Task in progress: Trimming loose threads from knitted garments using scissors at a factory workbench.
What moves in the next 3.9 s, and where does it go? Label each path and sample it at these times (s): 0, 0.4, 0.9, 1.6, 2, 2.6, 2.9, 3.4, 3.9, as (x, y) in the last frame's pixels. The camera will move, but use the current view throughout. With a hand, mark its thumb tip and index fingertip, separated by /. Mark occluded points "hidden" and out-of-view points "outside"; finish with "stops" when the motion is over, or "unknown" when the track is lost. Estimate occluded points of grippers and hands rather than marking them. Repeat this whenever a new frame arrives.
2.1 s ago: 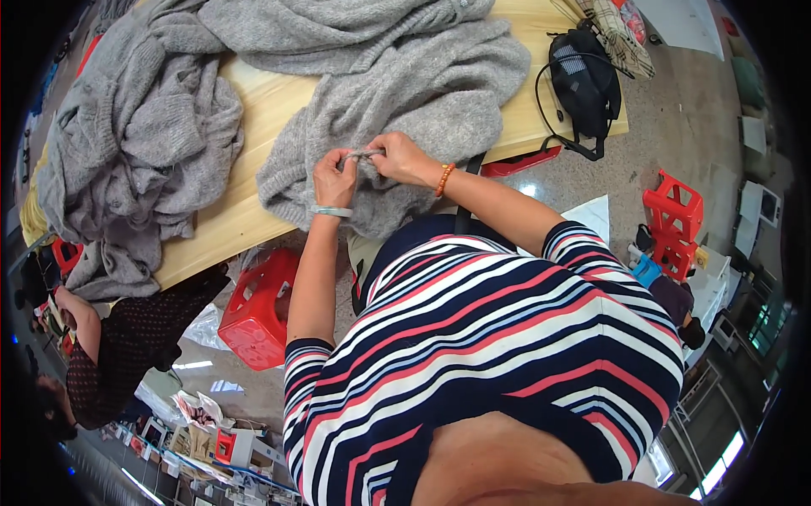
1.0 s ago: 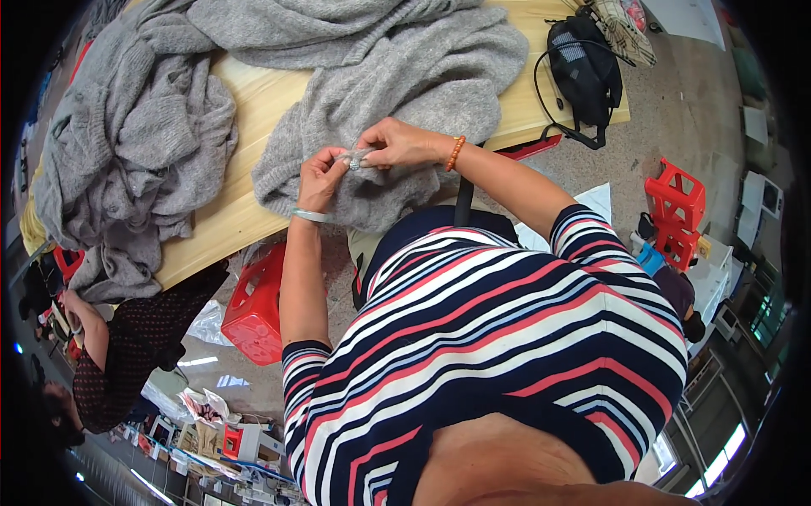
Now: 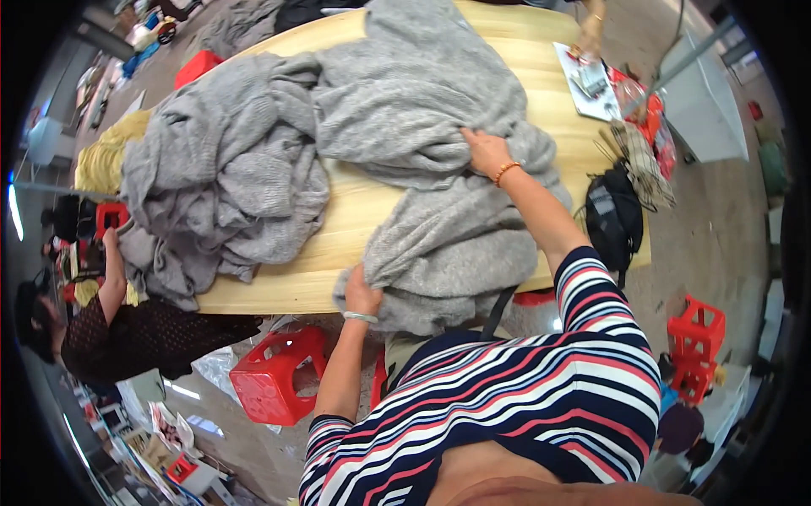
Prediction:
grey knitted cardigan: (450, 250) (379, 276) (354, 259) (290, 225) (344, 210) (441, 265) (165, 54) (231, 123) (206, 177)
grey knitted sweater: (424, 99) (455, 104) (462, 92) stops
left hand: (373, 284)/(367, 265) (281, 311)/(255, 293) (319, 313)/(274, 236) (278, 243)/(280, 221) (317, 255)/(316, 224) (271, 252)/(278, 246) (251, 243)/(259, 235) (190, 201)/(167, 187) (216, 197)/(208, 191)
right hand: (475, 154)/(466, 130) (536, 160)/(539, 147) (335, 293)/(327, 247) (291, 315)/(303, 237) (368, 258)/(373, 231) (413, 205)/(422, 189) (139, 6)/(144, 2) (253, 132)/(241, 103) (229, 162)/(210, 123)

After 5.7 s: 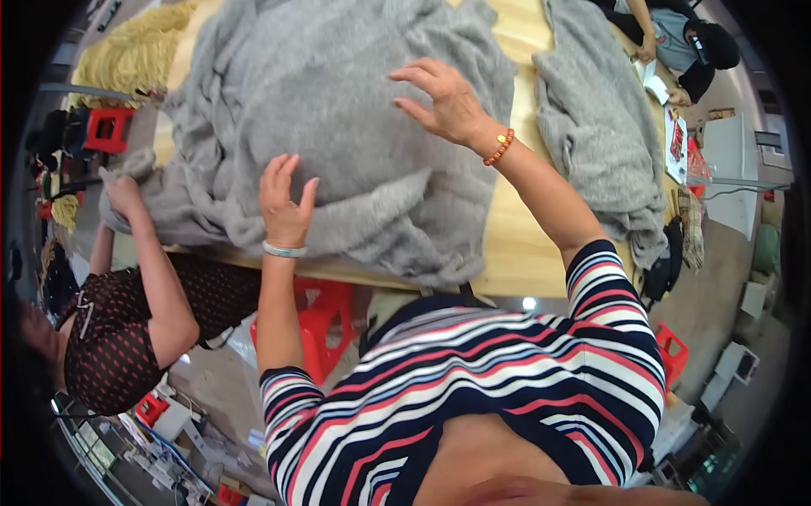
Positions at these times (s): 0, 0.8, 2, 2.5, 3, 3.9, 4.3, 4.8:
grey knitted cardigan with shiny buttons: (374, 221) (471, 200) (645, 232) (664, 294) (588, 206) (477, 175) (499, 185) (502, 133)
left hand: (310, 182)/(296, 156) (270, 214)/(272, 194) (576, 320)/(587, 293) (710, 407)/(719, 398) (412, 71)/(423, 57) (429, 249)/(433, 245) (422, 224)/(422, 216) (362, 118)/(363, 108)
right hand: (402, 105)/(396, 78) (633, 164)/(618, 157) (753, 223)/(749, 206) (753, 296)/(766, 285) (692, 53)/(693, 30) (517, 250)/(518, 225) (541, 260)/(535, 243) (644, 120)/(643, 100)

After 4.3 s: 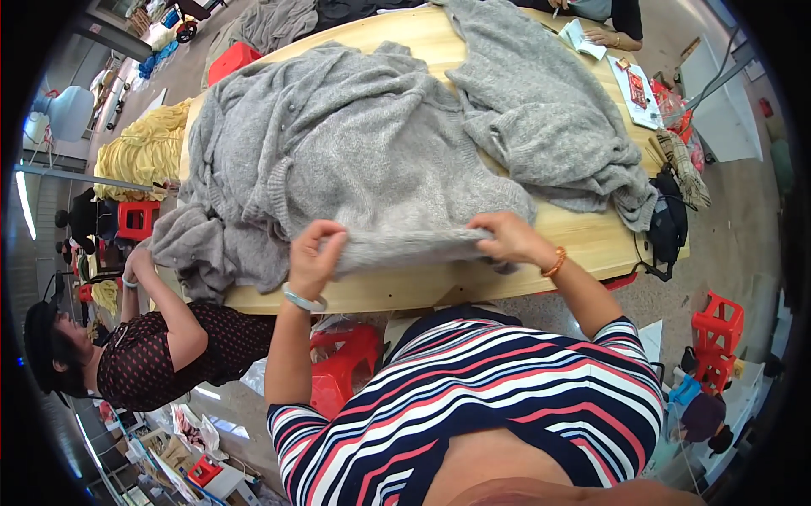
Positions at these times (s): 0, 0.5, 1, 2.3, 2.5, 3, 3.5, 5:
grey knitted cardigan with shiny buttons: (399, 190) (401, 149) (356, 158) (363, 170) (362, 169) (363, 170) (370, 168) (394, 166)
left hand: (344, 239)/(344, 232) (303, 176)/(306, 168) (257, 185)/(271, 178) (308, 201)/(311, 196) (312, 198)/(317, 201) (317, 191)/(322, 194) (312, 166)/(312, 173) (313, 174)/(314, 176)
right hand: (481, 247)/(474, 235) (534, 72)/(525, 56) (349, 73)/(345, 63) (318, 197)/(312, 187) (325, 196)/(328, 195) (327, 193)/(332, 186) (326, 199)/(321, 187) (323, 195)/(320, 183)

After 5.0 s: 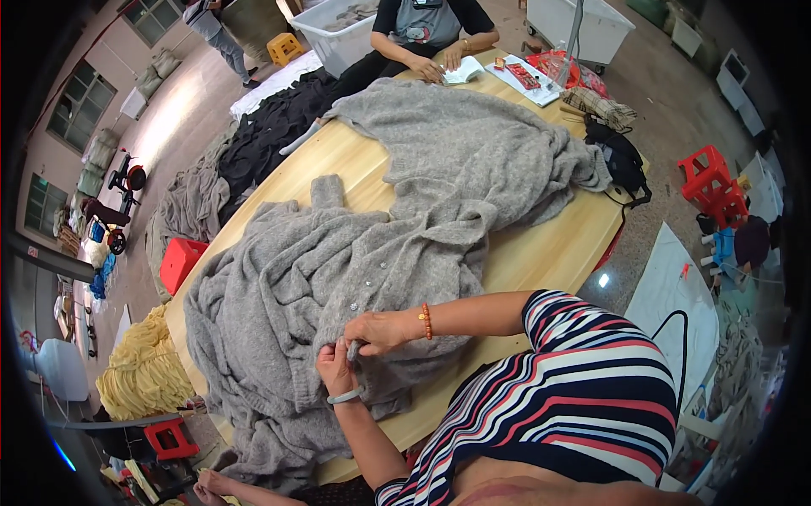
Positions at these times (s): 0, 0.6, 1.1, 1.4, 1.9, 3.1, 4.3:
grey knitted cardigan with shiny buttons: (405, 291) (407, 290) (407, 286) (408, 285) (394, 295) (394, 301) (384, 309)
left hand: (340, 339)/(342, 340) (344, 340)/(348, 339) (360, 351)/(337, 342) (357, 349)/(354, 343) stops
right hand: (365, 351)/(354, 343) (367, 346)/(360, 335) (368, 341)/(357, 329) (371, 342)/(364, 331) (373, 334)/(364, 328) (377, 338)/(369, 329) (374, 337)/(371, 337)

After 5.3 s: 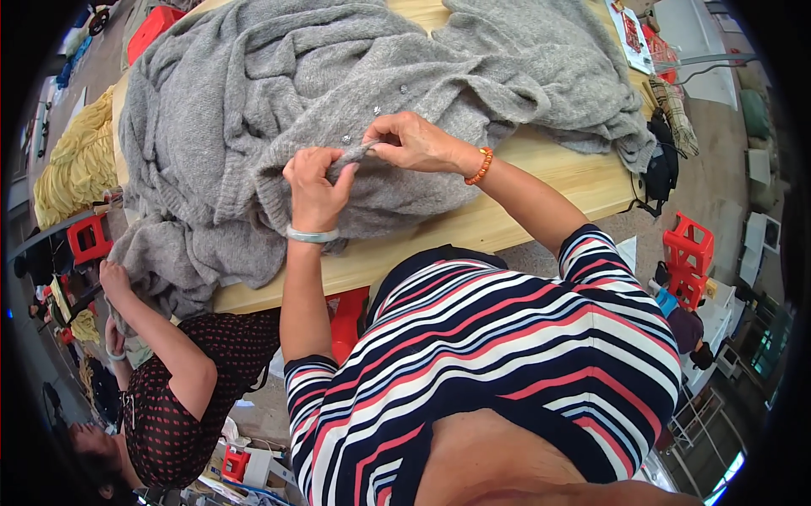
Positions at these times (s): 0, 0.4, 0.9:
left hand: (354, 166)/(343, 146) (344, 171)/(336, 160) (344, 167)/(339, 159)
right hand: (374, 153)/(368, 144) (360, 163)/(360, 154) (358, 157)/(354, 157)

